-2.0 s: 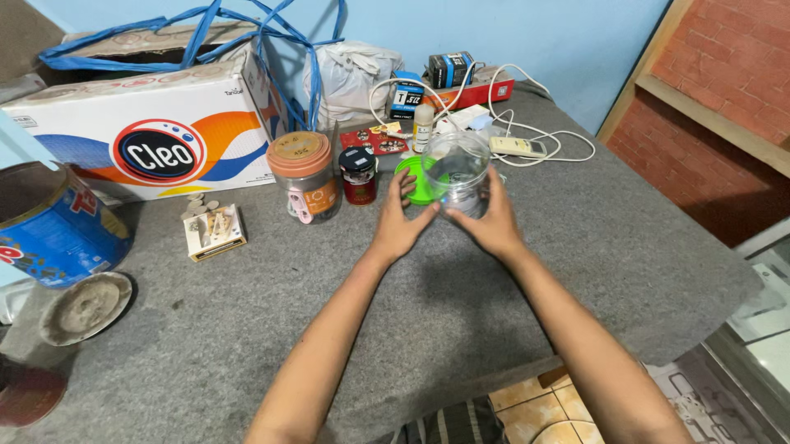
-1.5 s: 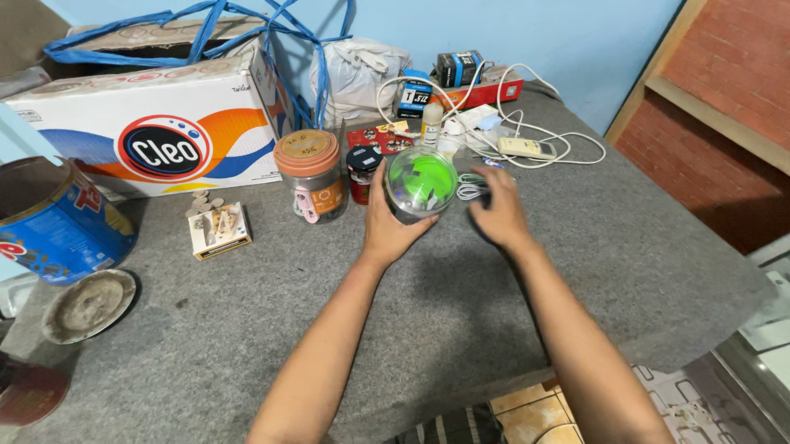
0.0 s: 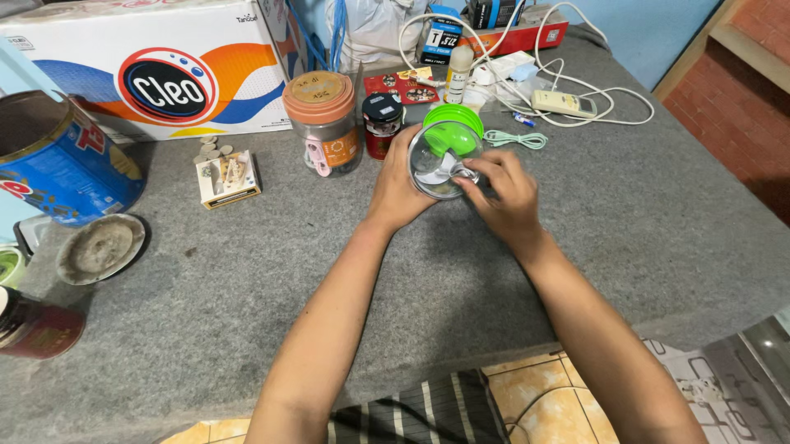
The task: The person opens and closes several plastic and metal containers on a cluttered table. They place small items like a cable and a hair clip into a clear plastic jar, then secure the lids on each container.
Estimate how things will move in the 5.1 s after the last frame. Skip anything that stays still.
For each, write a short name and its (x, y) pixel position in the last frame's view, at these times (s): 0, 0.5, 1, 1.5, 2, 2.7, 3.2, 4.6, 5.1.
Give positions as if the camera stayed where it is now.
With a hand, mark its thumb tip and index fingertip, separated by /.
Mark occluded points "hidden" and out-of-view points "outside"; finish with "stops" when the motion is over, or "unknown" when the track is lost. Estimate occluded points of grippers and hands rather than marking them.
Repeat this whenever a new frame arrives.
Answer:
green plastic lid: (453, 130) (453, 130) (453, 130) (453, 130) (453, 130) (453, 130) (453, 130) (453, 130) (481, 150)
coiled white cable: (454, 171) (434, 178) (434, 177) (444, 161) (446, 161) (433, 173) stops
coiled mint green cable: (515, 139) (515, 139) (515, 139) (531, 149) (537, 140) (481, 149) (455, 159) (447, 153) (450, 152)
left hand: (454, 187)/(422, 125) (449, 190)/(421, 124) (452, 188)/(425, 124) (456, 173)/(420, 110) (457, 172)/(422, 107) (445, 183)/(421, 118) (449, 183)/(417, 120) stops
right hand: (456, 182)/(471, 163) (503, 155)/(504, 139) (516, 161)/(535, 133) (523, 164)/(542, 135) (522, 153)/(532, 145) (468, 170)/(472, 156) (458, 178)/(470, 157) (476, 166)/(476, 138) (470, 175)/(509, 141)

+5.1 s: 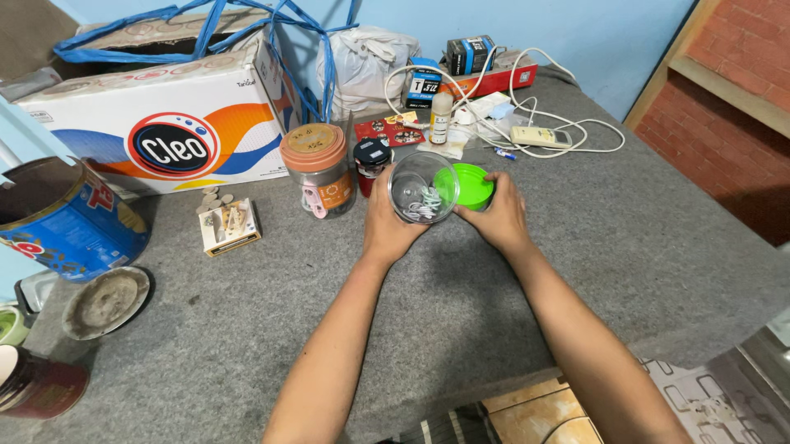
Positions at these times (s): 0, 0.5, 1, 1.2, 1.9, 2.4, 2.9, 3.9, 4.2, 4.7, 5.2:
clear plastic jar: (422, 190) (423, 188) (436, 199) (433, 196) (440, 200) (438, 198) (432, 193) (435, 197) (438, 194) (439, 195) (444, 204)
green plastic lid: (464, 186) (487, 179) (457, 198) (452, 190) (459, 189) (453, 186) (440, 178) (442, 182) (449, 177) stops
left hand: (437, 217)/(396, 163) (435, 217)/(387, 162) (441, 228)/(419, 171) (439, 227)/(413, 165) (444, 229)/(420, 165) (442, 227)/(416, 164) (439, 221)/(404, 163) (437, 222)/(405, 166) (440, 224)/(410, 168) (439, 223)/(406, 169) (445, 229)/(414, 166)
right hand: (456, 211)/(489, 177) (474, 201)/(525, 146) (435, 222)/(452, 178) (438, 227)/(452, 173) (448, 223)/(488, 147) (437, 217)/(490, 145) (442, 219)/(489, 148) (441, 223)/(482, 152) (443, 213)/(486, 151) (439, 217)/(488, 148) (433, 223)/(465, 167)

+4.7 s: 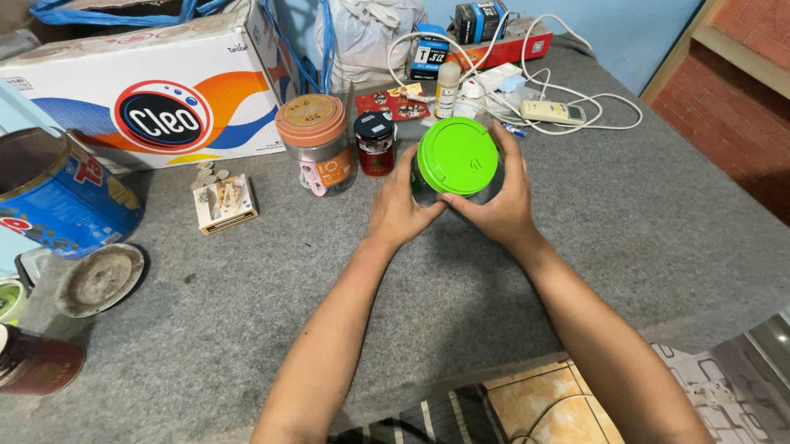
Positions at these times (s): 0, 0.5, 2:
clear plastic jar: (446, 173) (451, 183) (514, 153)
green plastic lid: (458, 157) (457, 156) (530, 116)
left hand: (445, 202)/(411, 145) (450, 209)/(419, 142) (421, 204)/(413, 197)
right hand: (445, 196)/(500, 123) (438, 202)/(474, 143) (394, 295)/(396, 281)

